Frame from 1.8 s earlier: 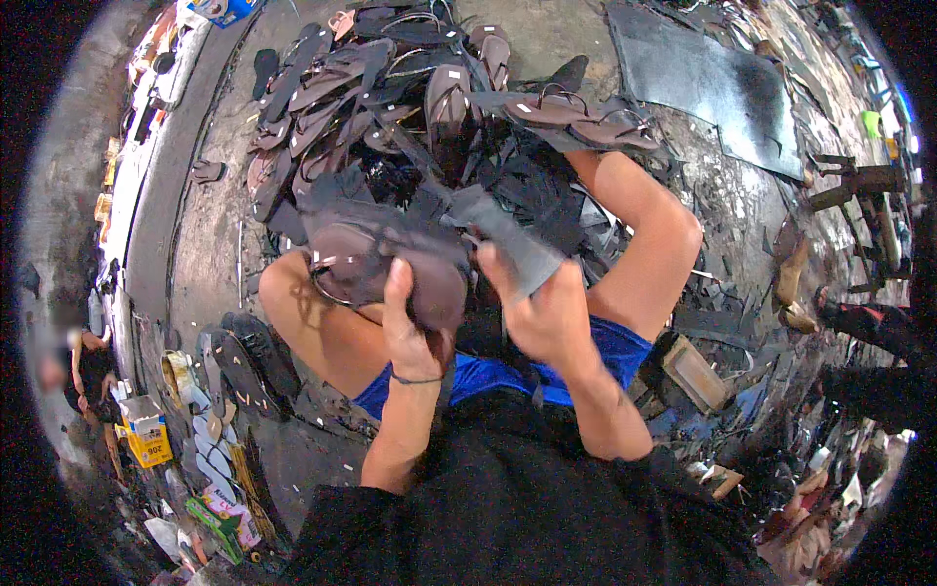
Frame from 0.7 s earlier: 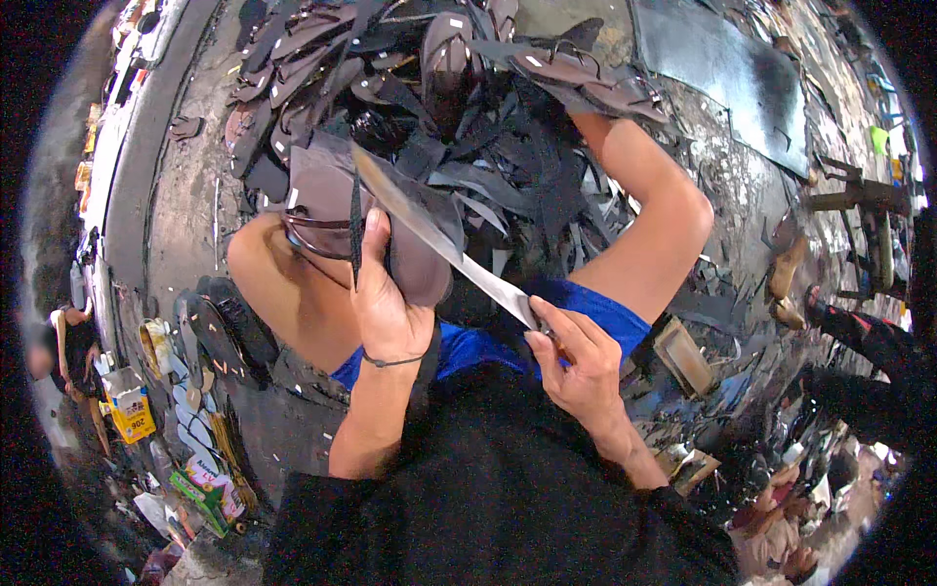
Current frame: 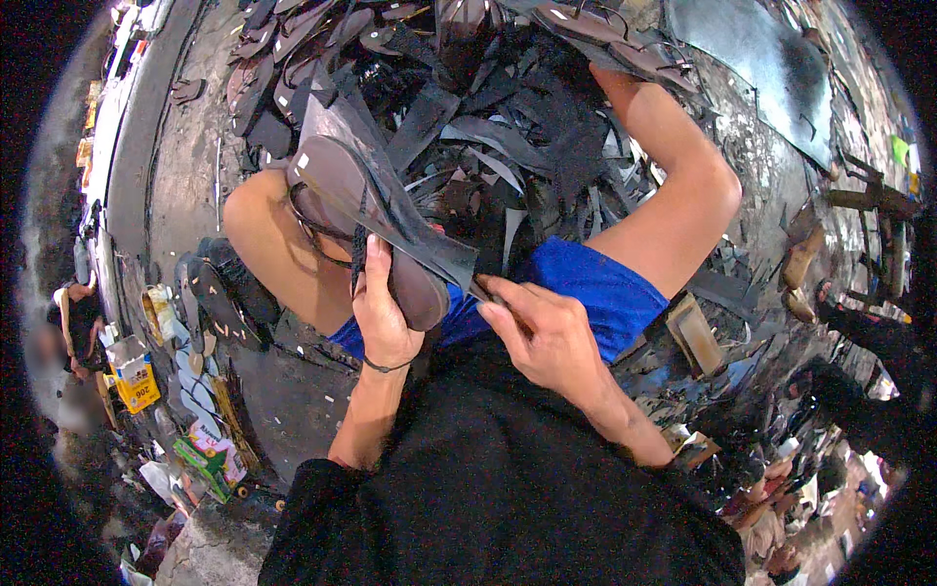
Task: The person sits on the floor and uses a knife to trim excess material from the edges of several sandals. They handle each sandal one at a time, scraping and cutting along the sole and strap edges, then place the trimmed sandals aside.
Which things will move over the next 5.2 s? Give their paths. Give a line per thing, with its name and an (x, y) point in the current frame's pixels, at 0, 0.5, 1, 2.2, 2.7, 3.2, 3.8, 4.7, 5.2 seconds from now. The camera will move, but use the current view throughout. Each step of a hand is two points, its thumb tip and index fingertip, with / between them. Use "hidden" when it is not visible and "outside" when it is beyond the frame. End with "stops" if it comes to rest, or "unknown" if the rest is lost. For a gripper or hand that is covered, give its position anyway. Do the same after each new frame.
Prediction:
long knife with wooden handle: (417, 245) (360, 157) (384, 132) (331, 249) (392, 313) (302, 303) (482, 240) (391, 265) (395, 260)
brown flip-flop sandal: (359, 227) (353, 235) (400, 276) (351, 346) (354, 374) (412, 395) (344, 195) (326, 243) (345, 245)
left hand: (362, 244)/(393, 221) (356, 254)/(389, 265) (415, 309)/(406, 269) (291, 269)/(295, 239) (336, 330)/(325, 279) (421, 387)/(416, 330) (372, 212)/(379, 182) (333, 283)/(354, 258) (344, 296)/(375, 289)
right hand: (487, 308)/(488, 279) (407, 204)/(404, 176) (399, 229)/(417, 210) (444, 296)/(438, 263) (523, 358)/(518, 321) (429, 305)/(435, 294) (556, 334)/(561, 303) (467, 322)/(470, 291) (462, 307)/(464, 284)

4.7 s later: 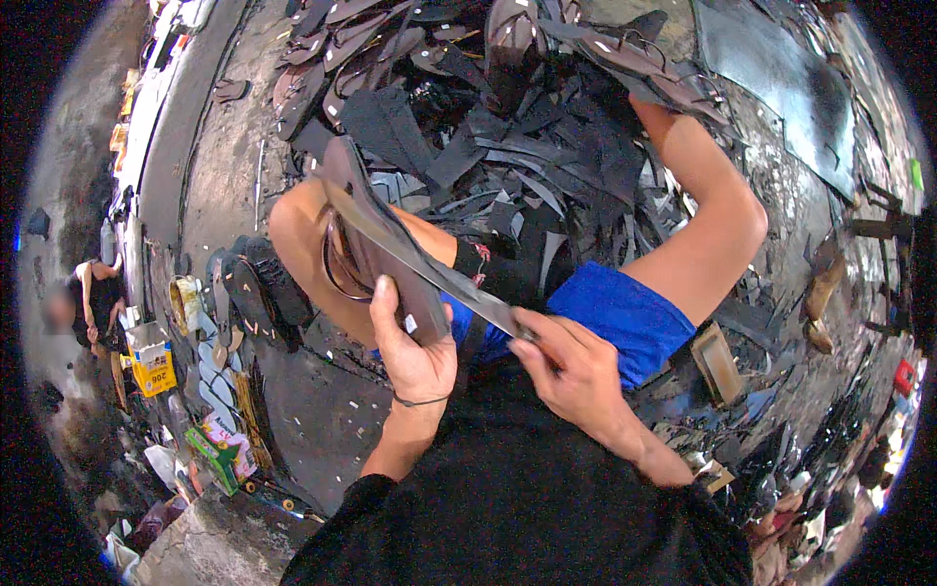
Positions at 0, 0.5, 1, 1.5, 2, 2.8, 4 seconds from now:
long knife with wooden handle: (439, 275) (442, 271) (363, 151) (435, 119) (561, 189) (685, 197) (579, 212)
brown flip-flop sandal: (376, 249) (393, 253) (393, 254) (427, 314) (437, 317) hidden hidden
brown flip-flop on rubber backing: (622, 53) (622, 53) (622, 53) (622, 53) (632, 54) (648, 56) (458, 139)
brown flip-flop on rubber backing: (691, 97) (691, 97) (691, 97) (691, 97) (693, 97) (697, 97) (485, 70)
left hand: (381, 288)/(402, 266) (389, 301)/(419, 298) (390, 304)/(423, 294) (381, 238)/(401, 226) (402, 246)/(402, 243) (604, 49)/(595, 51) (516, 199)/(503, 159)
right hand: (509, 334)/(514, 305) (505, 320)/(507, 299) (416, 187)/(431, 177) (432, 202)/(435, 204) (457, 294)/(461, 281) (634, 224)/(620, 231) (600, 304)/(613, 281)

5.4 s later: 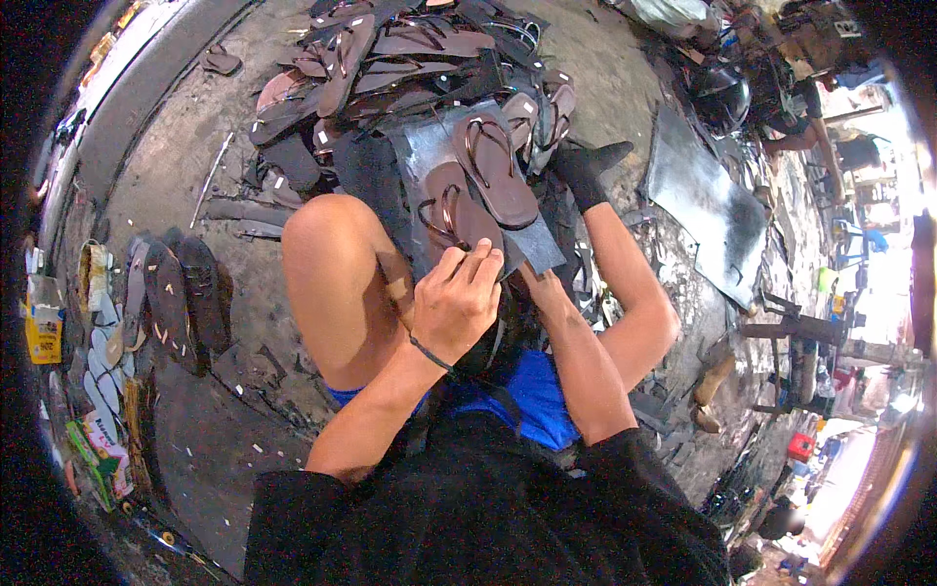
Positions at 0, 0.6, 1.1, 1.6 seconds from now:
long knife with wooden handle: hidden hidden (426, 169) (625, 217)
brown flip-flop on rubber backing: (458, 217) (537, 222) (508, 404) (543, 419)
brown flip-flop on rubber backing: (495, 170) (533, 193) (579, 199) (579, 199)
left hand: (493, 282)/(498, 253) (437, 324)/(441, 292) (438, 446)/(432, 426) (425, 287)/(423, 273)
right hand: (512, 259)/(511, 241) (448, 161)/(443, 154) (399, 259)/(411, 256) (558, 245)/(511, 259)

